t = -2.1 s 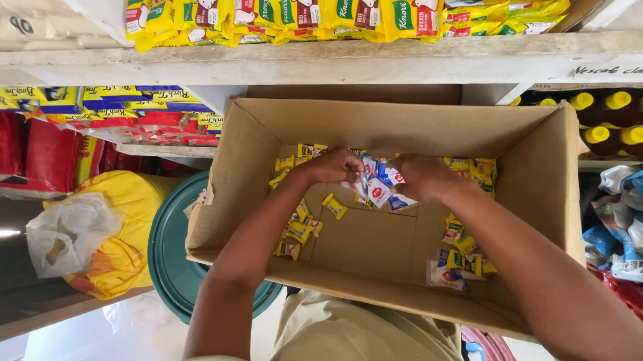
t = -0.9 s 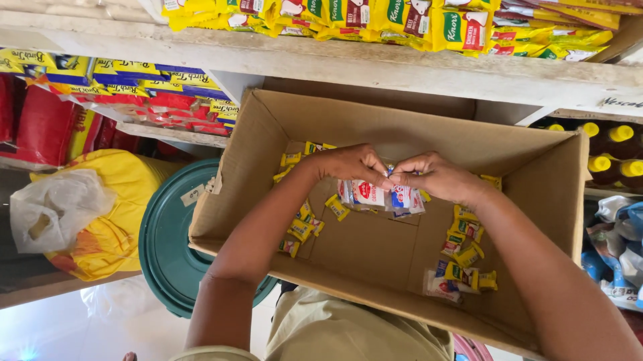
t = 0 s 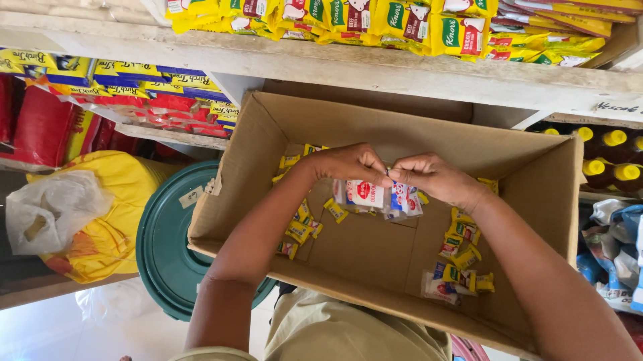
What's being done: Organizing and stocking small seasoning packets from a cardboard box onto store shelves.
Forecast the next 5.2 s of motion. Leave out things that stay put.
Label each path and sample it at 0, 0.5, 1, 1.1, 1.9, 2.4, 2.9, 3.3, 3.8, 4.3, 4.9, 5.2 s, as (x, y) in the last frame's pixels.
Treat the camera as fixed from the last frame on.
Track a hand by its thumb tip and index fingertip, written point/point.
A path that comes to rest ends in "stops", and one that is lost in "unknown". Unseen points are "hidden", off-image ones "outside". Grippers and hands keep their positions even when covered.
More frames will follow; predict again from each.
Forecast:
white and blue Ajinomoto sachet pair: (362, 194) (363, 201) (361, 198) (362, 197) (372, 151) (378, 149) (379, 138) (390, 53) outside outside outside outside
white and blue Ajinomoto sachet strip: (404, 200) (404, 207) (403, 200) (403, 199) (397, 214) stops
left hand: (386, 188)/(377, 194) (383, 202)/(378, 203) (360, 211)/(371, 203) (353, 210)/(365, 202) (377, 144)/(382, 135) (377, 140)/(381, 139) (380, 145)/(380, 132) (378, 60)/(379, 30) outside outside outside outside
right hand: (393, 176)/(392, 188) (393, 202)/(392, 208) (395, 199)/(389, 198) (395, 212)/(388, 202) (377, 199)/(370, 184) (394, 159)/(398, 176) (387, 151)/(396, 152) (417, 71)/(411, 66) outside outside outside (466, 72)/(461, 74)

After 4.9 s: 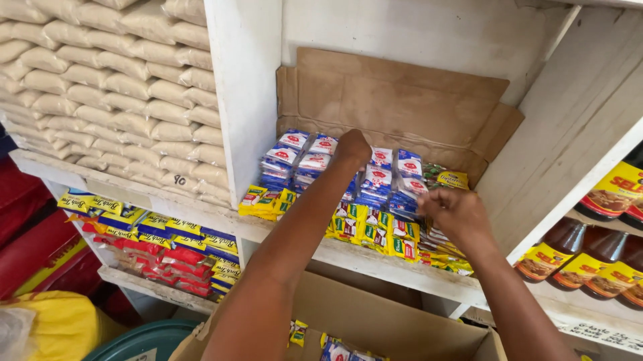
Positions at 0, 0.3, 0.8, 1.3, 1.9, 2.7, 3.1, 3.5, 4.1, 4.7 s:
white and blue Ajinomoto sachet pair: hidden hidden hidden hidden hidden (353, 353) (355, 348) (355, 337) (345, 350) outside
white and blue Ajinomoto sachet strip: outside outside outside outside outside (358, 359) (360, 360) (365, 351) (368, 350) outside
left hand: (364, 151)/(362, 150) (370, 149)/(372, 144) (386, 322)/(385, 320) outside outside (355, 347)/(355, 343) (353, 331)/(355, 334) (355, 313)/(360, 324) (357, 331)/(357, 340) outside
right hand: (422, 200)/(422, 201) (416, 280)/(413, 282) (403, 336)/(402, 337) (382, 353)/(382, 347) outside (375, 356)/(367, 351) outside/(363, 348) (372, 335)/(374, 333) (375, 359)/(373, 353) outside

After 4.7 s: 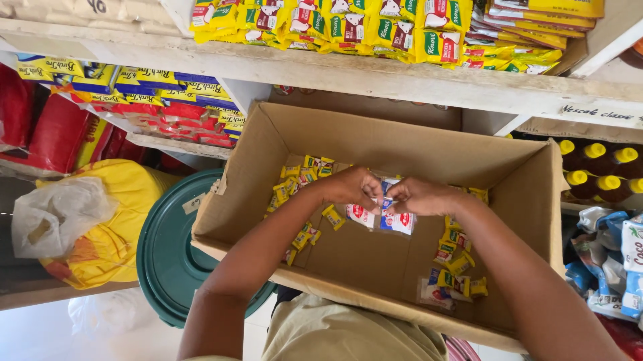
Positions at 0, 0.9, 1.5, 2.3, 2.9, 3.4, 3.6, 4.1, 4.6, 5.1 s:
white and blue Ajinomoto sachet pair: (362, 213) (358, 211) (340, 186) (363, 162) (382, 150) outside outside outside outside hidden
white and blue Ajinomoto sachet pair: hidden hidden (424, 189) (372, 217) stops
left hand: (376, 214)/(379, 205) (371, 209)/(373, 209) (357, 185)/(354, 190) (361, 165)/(367, 160) (369, 151)/(371, 141) outside outside outside outside outside
right hand: (390, 214)/(385, 212) (391, 205)/(390, 202) (409, 171)/(412, 181) (377, 186)/(372, 179) (395, 157)/(397, 153) outside outside outside outside outside

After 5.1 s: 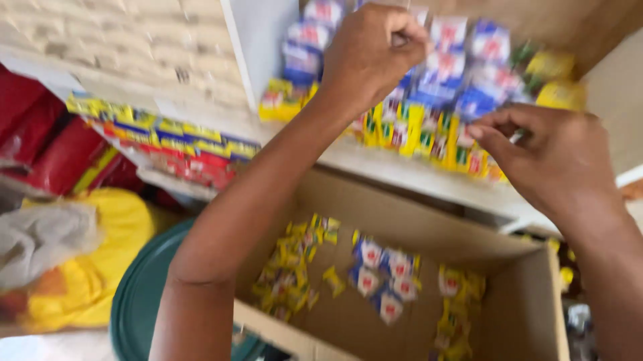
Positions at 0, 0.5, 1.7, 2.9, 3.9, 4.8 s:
white and blue Ajinomoto sachet pair: (376, 293) (376, 293) (404, 265) (416, 246) (441, 171) (427, 25)
left hand: (426, 46)/(423, 47) (392, 254)/(388, 247) (389, 265)/(393, 260) (395, 217)/(402, 209) (424, 156)/(429, 145) outside
right hand: (474, 134)/(483, 127) (414, 272)/(414, 264) (419, 283)/(416, 252) (414, 244)/(412, 245) (460, 171)/(453, 165) (449, 18)/(456, 19)

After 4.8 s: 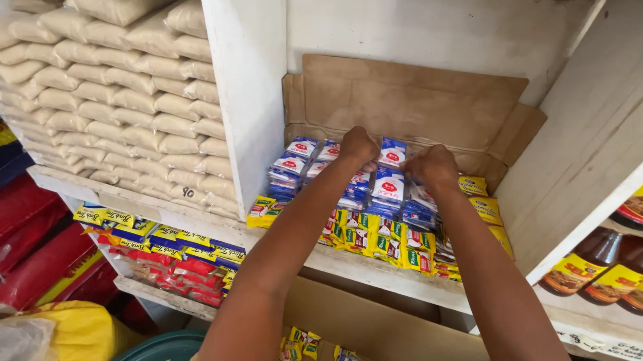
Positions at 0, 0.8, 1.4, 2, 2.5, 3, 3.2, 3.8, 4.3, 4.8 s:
white and blue Ajinomoto sachet pair: (390, 170) (388, 185) stops
single white and blue Ajinomoto sachet: outside outside outside outside outside outside outside (401, 360) outside (377, 344)
left hand: (381, 152)/(380, 153) (381, 147)/(378, 146) outside outside outside outside outside outside outside (368, 347)/(369, 348)
right hand: (405, 167)/(411, 167) (442, 180)/(448, 177) outside outside outside outside outside outside outside (390, 356)/(385, 353)

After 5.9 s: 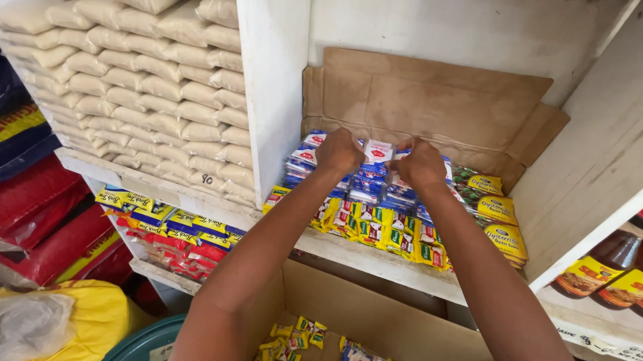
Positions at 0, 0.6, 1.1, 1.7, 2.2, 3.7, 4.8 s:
single white and blue Ajinomoto sachet: outside outside outside hidden hidden (423, 346) (405, 282)
left hand: (364, 159)/(359, 155) (359, 156)/(357, 152) (432, 310)/(430, 311) outside outside (414, 343)/(413, 342) (389, 286)/(387, 286)
right hand: (387, 167)/(401, 153) (419, 167)/(429, 158) (434, 348)/(438, 344) outside outside/(438, 353) (429, 348)/(429, 342) (424, 285)/(420, 285)

